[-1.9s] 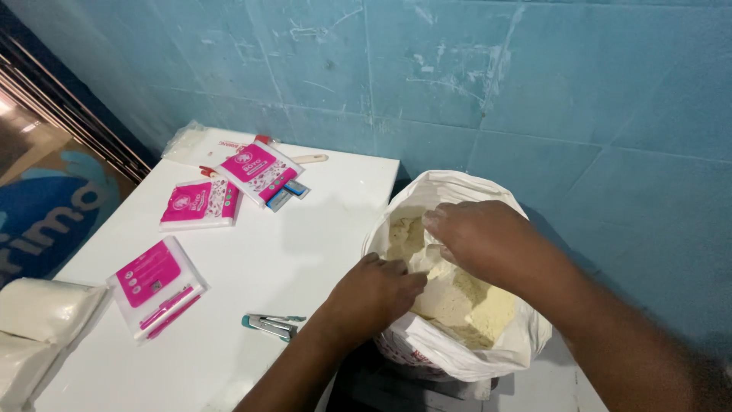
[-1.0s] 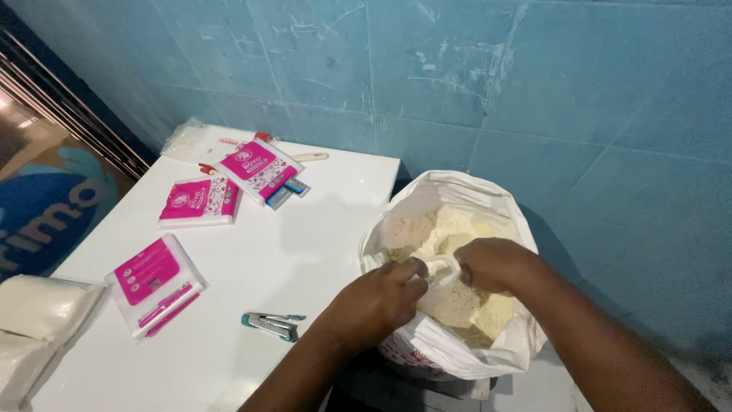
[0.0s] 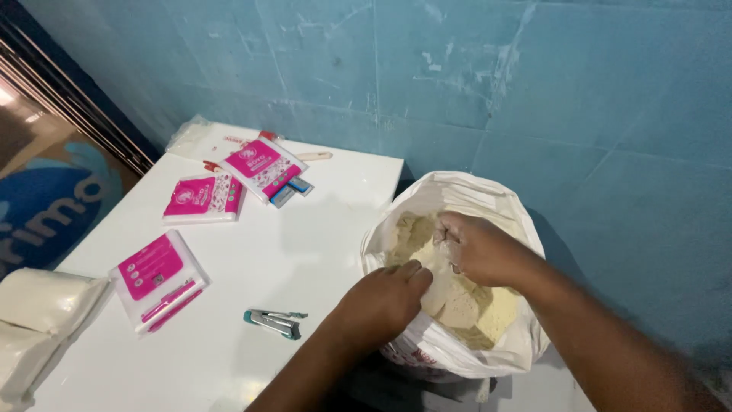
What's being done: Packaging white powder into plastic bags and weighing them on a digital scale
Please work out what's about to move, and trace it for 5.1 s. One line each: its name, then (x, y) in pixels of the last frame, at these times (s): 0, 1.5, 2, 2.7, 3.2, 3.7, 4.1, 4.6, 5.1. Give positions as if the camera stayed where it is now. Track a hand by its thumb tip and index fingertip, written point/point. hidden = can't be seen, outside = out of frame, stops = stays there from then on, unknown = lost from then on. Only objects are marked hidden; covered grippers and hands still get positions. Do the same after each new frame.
clear plastic scoop: hidden (457, 250) (477, 228) (440, 235) (426, 231) (425, 233) (434, 231) (494, 271) (484, 281)
left hand: (418, 298)/(421, 289) (398, 293)/(407, 291) (401, 279)/(404, 284) (413, 251)/(419, 257) (419, 267)/(423, 268) (419, 268)/(429, 270) (416, 269)/(422, 273) (415, 273)/(416, 281) (422, 277)/(421, 277)
right hand: (447, 241)/(445, 248) (483, 271)/(482, 278) (510, 192)/(511, 210) (459, 208)/(461, 218) (431, 201)/(432, 207) (436, 218)/(433, 224) (448, 217)/(435, 213) (491, 238)/(482, 218) (451, 293)/(430, 266)

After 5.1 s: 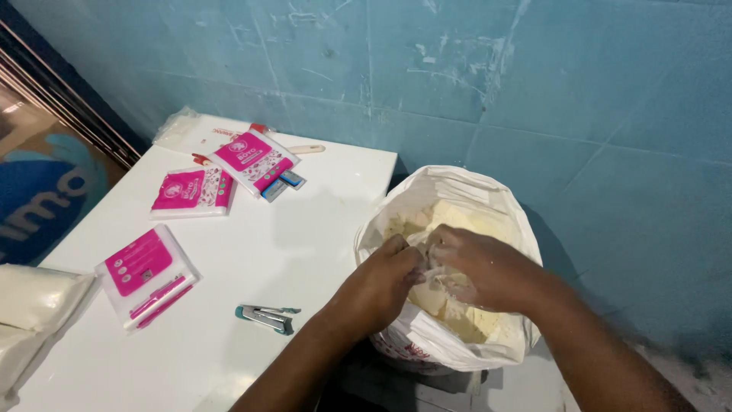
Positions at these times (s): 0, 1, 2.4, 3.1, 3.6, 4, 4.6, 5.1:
clear plastic bag of powder, open-topped: (432, 284) (432, 263) (448, 230) (441, 227) (208, 271) outside outside outside
clear plastic scoop: (479, 275) (460, 295) (460, 295) (460, 295) hidden hidden hidden hidden
left hand: (418, 271)/(417, 270) (406, 238)/(403, 239) (387, 256)/(379, 227) (369, 282)/(361, 250) (302, 352)/(252, 260) outside/(114, 407) outside outside
right hand: (447, 287)/(426, 260) (467, 231)/(451, 230) (483, 193)/(479, 192) (485, 182)/(467, 178) (74, 173)/(132, 199) outside outside outside

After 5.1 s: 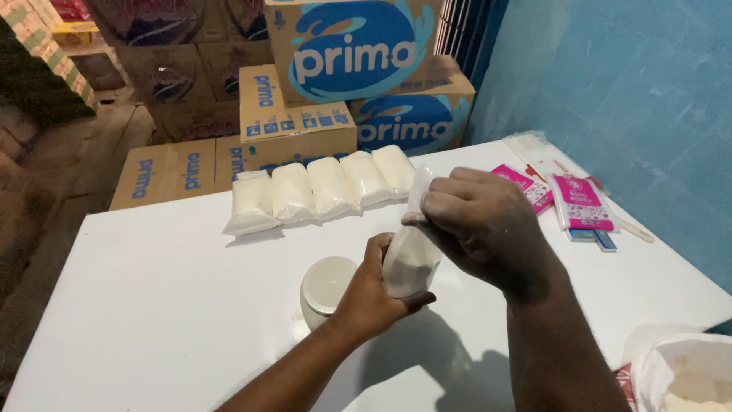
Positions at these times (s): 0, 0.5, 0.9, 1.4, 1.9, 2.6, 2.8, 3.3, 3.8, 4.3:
left hand: (432, 298)/(399, 243) (433, 299)/(394, 241) (417, 305)/(386, 231) (340, 325)/(321, 253) (344, 335)/(311, 265) stops
right hand: (405, 219)/(441, 226) (391, 256)/(422, 231) (435, 238)/(438, 207) (526, 239)/(522, 193) (506, 246)/(508, 221) (497, 257)/(506, 233) (492, 262)/(501, 237) (489, 263)/(501, 242) (488, 266)/(500, 242) (482, 265)/(494, 244)

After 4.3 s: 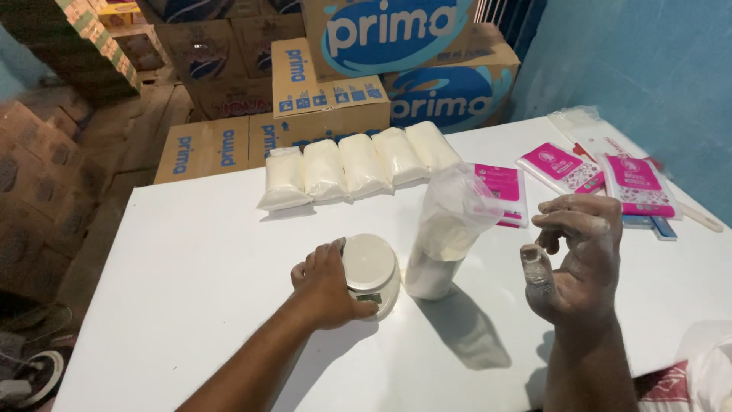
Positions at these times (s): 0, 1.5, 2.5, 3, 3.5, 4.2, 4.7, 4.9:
round white digital scale: (371, 275) (368, 275) (361, 237) (344, 228) (350, 255) (355, 269) (349, 274) (349, 274)
left hand: (377, 310)/(340, 242) (349, 231)/(341, 238) (351, 256)/(341, 241) (338, 246)/(327, 234) (337, 241)/(331, 242) (343, 262)/(321, 273) (341, 277)/(306, 241) (340, 277)/(305, 240)
right hand: (530, 245)/(545, 222) (406, 352)/(385, 306) (401, 358)/(371, 326) (398, 361)/(374, 331) (398, 360)/(373, 334) (397, 360)/(374, 328) (416, 352)/(396, 326) (459, 309)/(447, 295)

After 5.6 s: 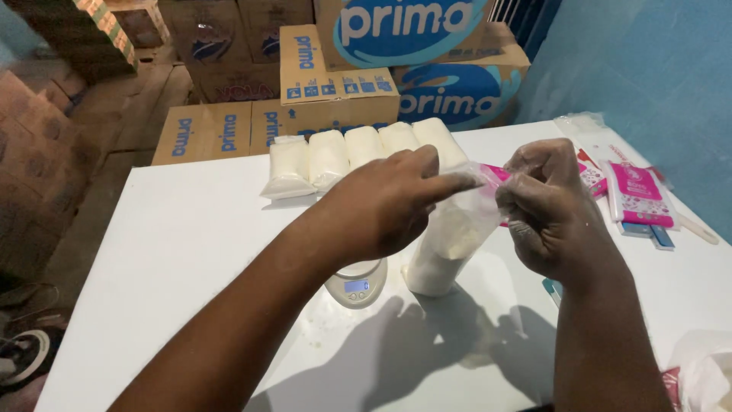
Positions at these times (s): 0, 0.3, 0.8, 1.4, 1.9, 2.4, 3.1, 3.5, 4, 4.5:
clear plastic bag of powder, open-topped: (451, 235) (453, 231) (413, 202) (356, 193) stops
left hand: (428, 205)/(478, 184) (412, 185)/(431, 195) (356, 146)/(364, 153) (304, 147)/(305, 154) (320, 163)/(334, 121) (325, 172)/(335, 133) (345, 186)/(347, 146) (351, 185)/(353, 155) (470, 294)/(505, 259) (484, 366)/(514, 354)
right hand: (514, 225)/(502, 210) (513, 217)/(512, 211) (465, 117)/(469, 145) (396, 122)/(410, 147) (439, 144)/(404, 106) (427, 147)/(398, 116) (435, 145)/(385, 116) (425, 137)/(390, 86) (707, 330)/(686, 319) outside

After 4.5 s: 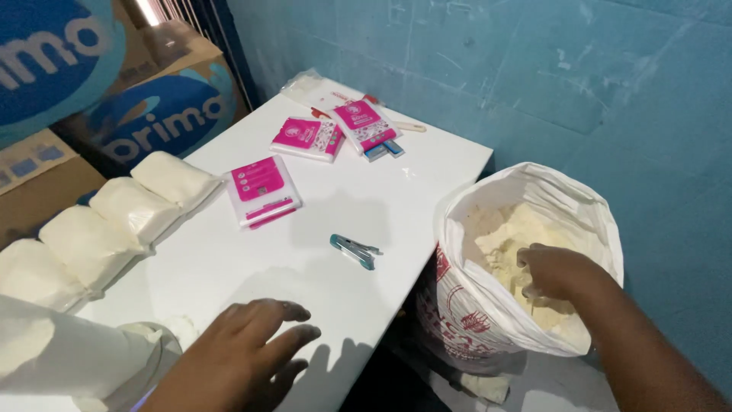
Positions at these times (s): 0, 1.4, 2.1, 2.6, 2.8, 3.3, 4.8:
clear plastic scoop: (524, 286) (499, 257) (411, 196) (61, 201) outside outside outside
left hand: (299, 367)/(315, 336) (270, 384)/(266, 383) outside/(186, 391) outside outside outside outside
right hand: (529, 293)/(523, 271) (531, 256)/(531, 272) (473, 203)/(471, 219) (103, 152)/(185, 184) outside/(90, 150) outside outside

